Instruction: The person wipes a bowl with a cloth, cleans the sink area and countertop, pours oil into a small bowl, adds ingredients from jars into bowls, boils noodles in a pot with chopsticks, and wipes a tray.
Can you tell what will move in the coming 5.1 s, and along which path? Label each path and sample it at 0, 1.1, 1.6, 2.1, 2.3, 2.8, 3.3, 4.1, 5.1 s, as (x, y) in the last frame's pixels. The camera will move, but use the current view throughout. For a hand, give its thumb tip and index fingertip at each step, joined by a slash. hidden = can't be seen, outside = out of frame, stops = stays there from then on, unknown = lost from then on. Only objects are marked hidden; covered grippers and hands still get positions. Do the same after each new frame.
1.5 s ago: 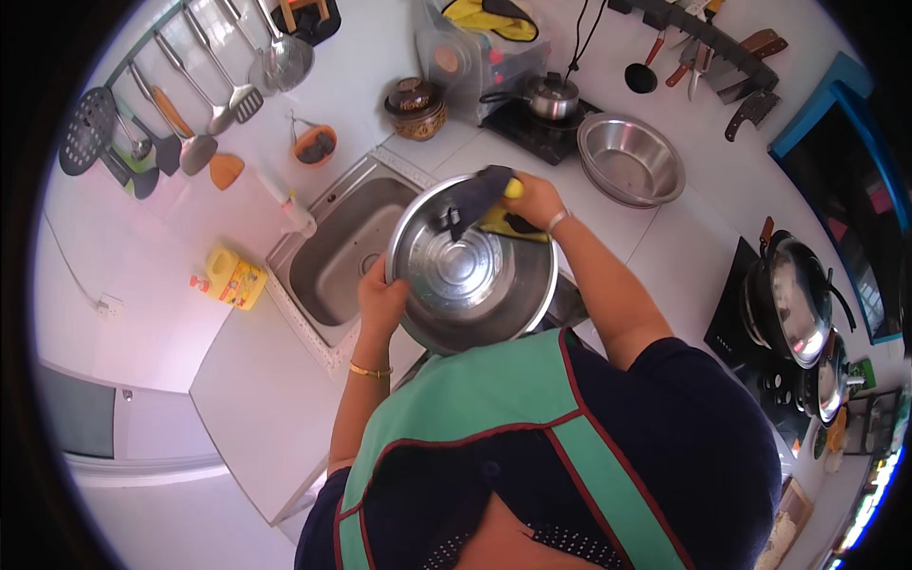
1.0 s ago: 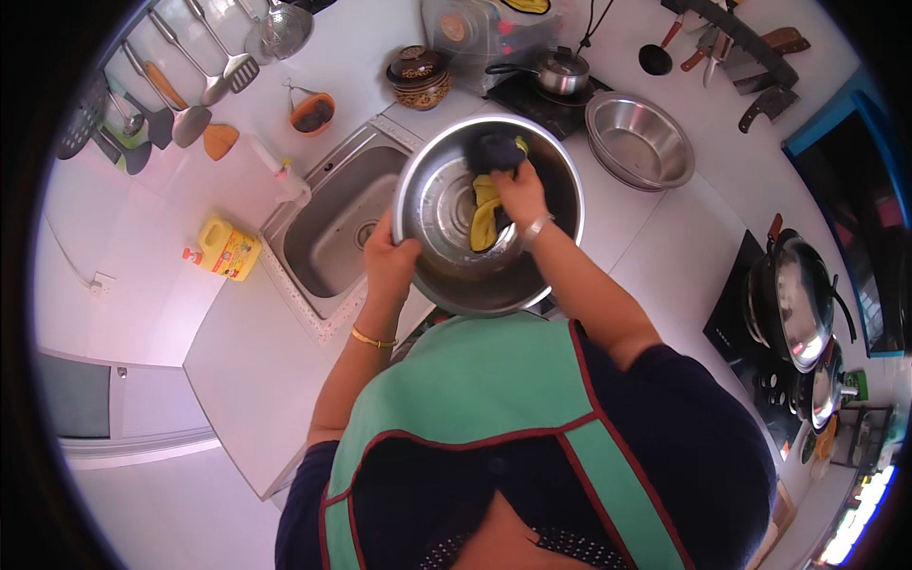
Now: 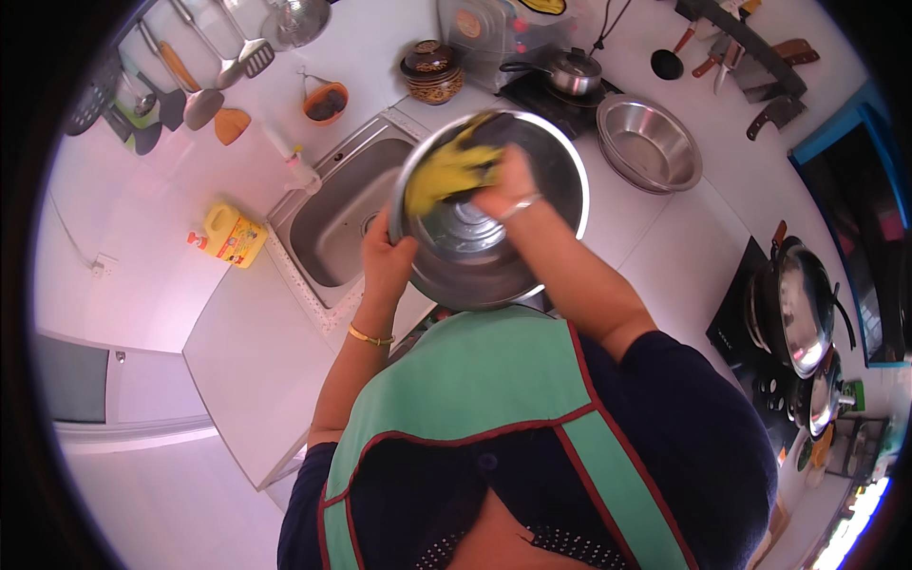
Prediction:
large stainless steel bowl: (489, 209) (433, 189) (445, 146) (446, 192) (434, 223) (472, 203) (623, 112) (653, 139) (647, 136)
yellow and dark grey cloth: (453, 167) hidden (443, 298) (397, 202) (425, 193) (452, 153) (656, 176) (658, 153) (311, 155)
left hand: (407, 241)/(408, 201) (383, 229)/(387, 214) (358, 194)/(354, 176) (364, 210)/(364, 179) (360, 227)/(366, 198) (391, 207)/(396, 178) (576, 114)/(569, 98) (617, 141)/(607, 125) (257, 150)/(253, 134)
right hand: (490, 138)/(464, 133) (432, 195)/(407, 190) (455, 243)/(450, 220) (410, 221)/(397, 192) (445, 199)/(427, 171) (463, 148)/(454, 135) (689, 173)/(667, 149) (665, 144)/(660, 137) (358, 80)/(344, 77)

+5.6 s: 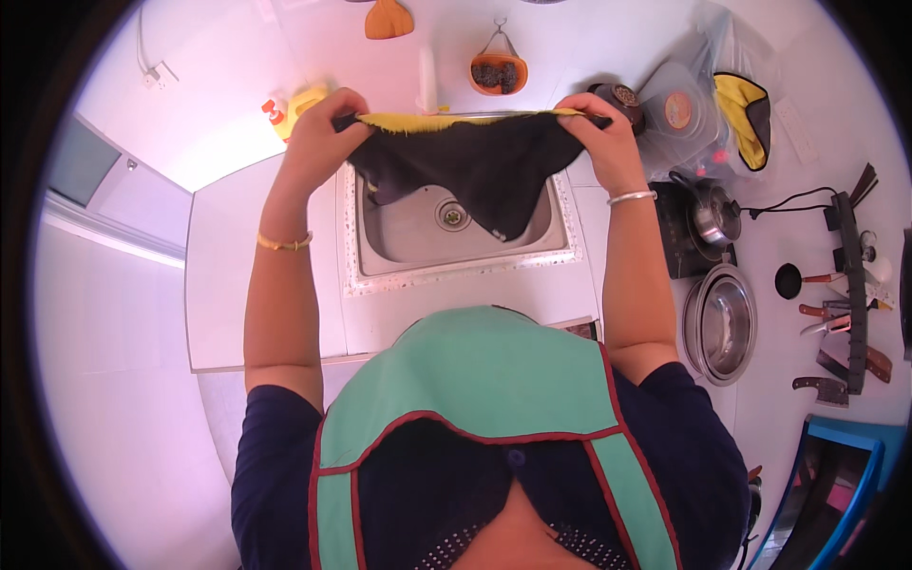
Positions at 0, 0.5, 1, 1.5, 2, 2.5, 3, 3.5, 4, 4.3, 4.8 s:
yellow and dark grey cloth: (467, 161) (469, 174) (450, 211) (454, 187) (458, 165) (477, 153) (497, 142) (502, 128) (474, 208) (489, 169) (477, 166)
left hand: (374, 128)/(369, 117) (427, 111)/(455, 115) (432, 172)/(473, 180) (477, 172)/(477, 148) (476, 167)/(469, 163) (510, 160)/(505, 133) (486, 133)/(515, 118) (500, 126)/(501, 115) (469, 210)/(467, 208) (451, 161)/(458, 166) (466, 122)/(479, 127)
right hand: (553, 125)/(546, 113) (471, 143)/(463, 128) (500, 208)/(474, 192) (489, 170)/(487, 167) (489, 157)/(475, 140) (508, 142)/(506, 140) (476, 154)/(481, 155) (496, 130)/(497, 137) (484, 206)/(486, 196) (515, 173)/(521, 157) (503, 196)/(496, 185)

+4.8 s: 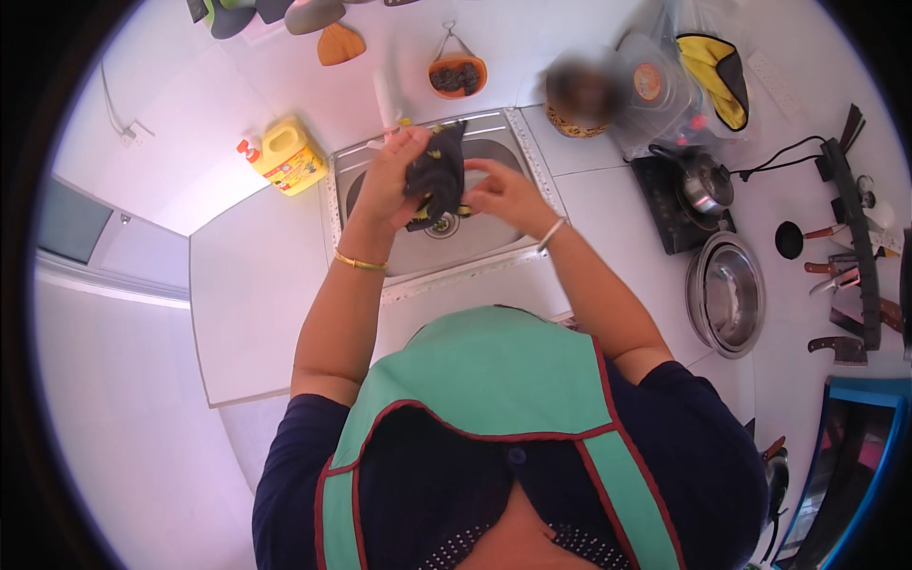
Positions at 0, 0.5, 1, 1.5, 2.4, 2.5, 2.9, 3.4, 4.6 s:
yellow and dark grey cloth: (439, 174) (434, 178) (445, 207) (403, 342) (341, 520) (335, 519) outside (247, 510) hidden
left hand: (421, 132)/(436, 135) (416, 135)/(439, 127) (462, 190)/(470, 187) (415, 316)/(441, 288) (363, 515)/(365, 517) (352, 518)/(351, 523) (325, 566)/outside (232, 494)/(233, 482) (129, 286)/(134, 273)
right hand: (477, 198)/(470, 188) (472, 151)/(438, 155) (488, 166)/(459, 161) (413, 323)/(414, 281) (357, 537)/(351, 532) (343, 544)/(335, 541) (319, 563)/(315, 565) unknown

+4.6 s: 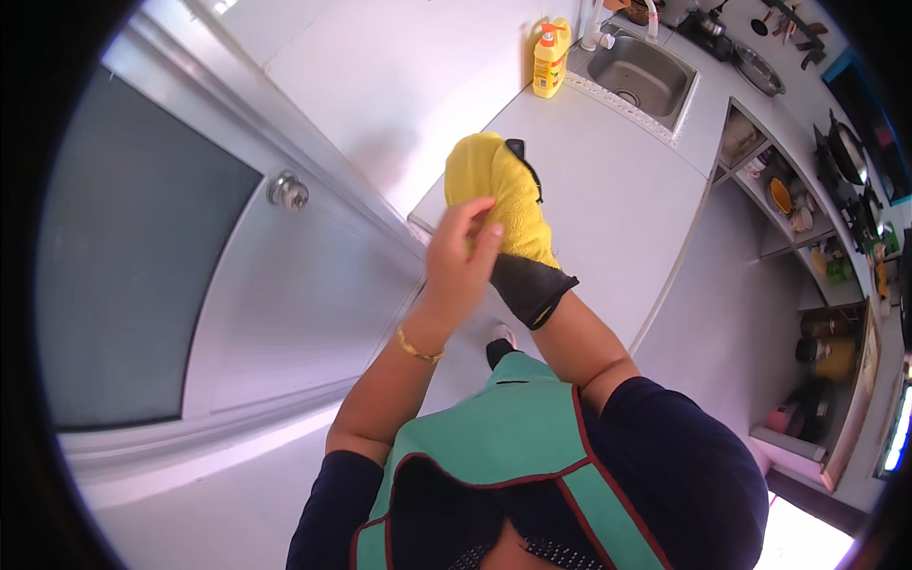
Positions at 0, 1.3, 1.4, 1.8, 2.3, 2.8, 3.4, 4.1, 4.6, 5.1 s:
yellow and dark grey cloth: hidden (441, 123) (420, 147) (484, 92) (501, 46) (498, 44) (491, 79) (416, 85) (424, 112) (441, 245)
left hand: (490, 226)/(482, 199) (454, 120)/(460, 128) (430, 148)/(431, 146) (496, 85)/(486, 104) (511, 47)/(509, 58) (504, 47)/(507, 54) (492, 81)/(493, 85) (407, 126)/(407, 110) (416, 130)/(425, 119) (432, 242)/(436, 222)

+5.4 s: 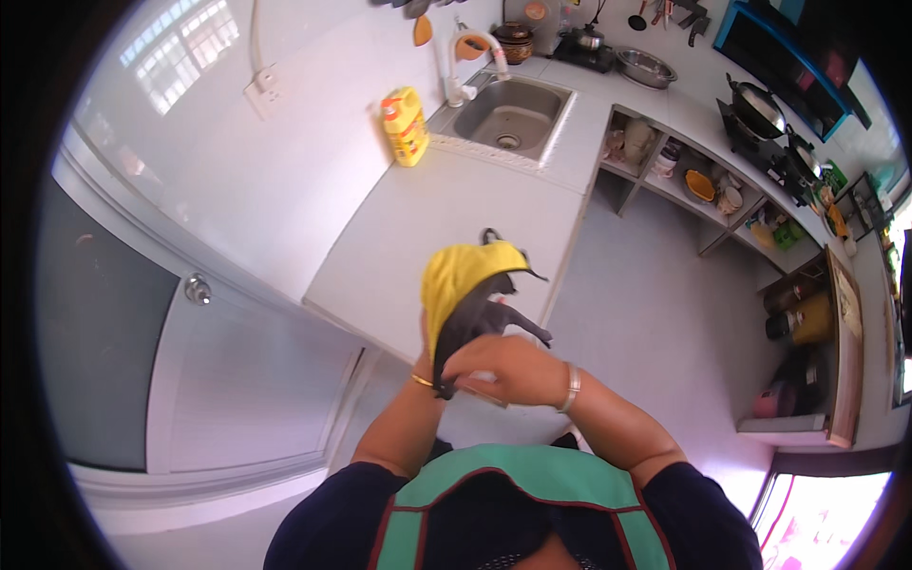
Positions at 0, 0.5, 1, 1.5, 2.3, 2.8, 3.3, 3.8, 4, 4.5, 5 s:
yellow and dark grey cloth: (470, 295) (676, 287) (559, 133) (438, 68) (407, 51) (428, 116) (402, 97) (445, 83) (445, 85) (446, 107) (443, 145)
left hand: (474, 298)/(489, 275) (657, 270)/(673, 275) (541, 121)/(540, 116) (430, 66)/(422, 70) (420, 49)/(417, 56) (431, 118)/(432, 127) (406, 95)/(400, 99) (445, 85)/(446, 86) (445, 90)/(445, 92) (445, 113)/(445, 117) (461, 150)/(457, 151)
right hand: (468, 374)/(456, 363) (666, 253)/(654, 254) (561, 128)/(557, 111) (447, 60)/(443, 57) (423, 59)/(424, 49) (431, 116)/(431, 112) (410, 102)/(409, 95) (440, 103)/(440, 98) (442, 108)/(441, 98) (445, 133)/(445, 120) (466, 154)/(461, 147)

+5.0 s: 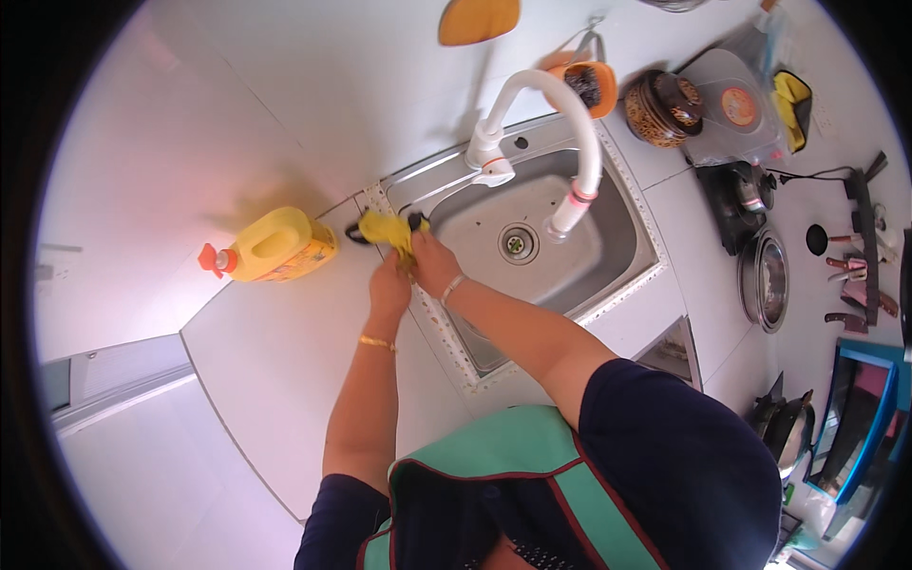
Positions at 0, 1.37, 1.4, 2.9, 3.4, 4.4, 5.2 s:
yellow and dark grey cloth: (389, 231) (537, 400) (536, 403) (464, 404) (664, 258) (639, 180) (715, 385)
yellow dish soap pump bottle: (279, 245) (323, 194) (327, 190) (329, 199) stops
left hand: (402, 264)/(401, 254) (327, 216)/(296, 220) (332, 213)/(301, 217) (439, 421)/(441, 408) (573, 374)/(574, 363) (595, 368)/(590, 358) (701, 388)/(708, 382)
right hand: (412, 264)/(414, 247) (574, 393)/(564, 378) (574, 392)/(565, 377) (488, 426)/(474, 403) (667, 280)/(673, 260) (628, 190)/(632, 171) (691, 379)/(704, 375)

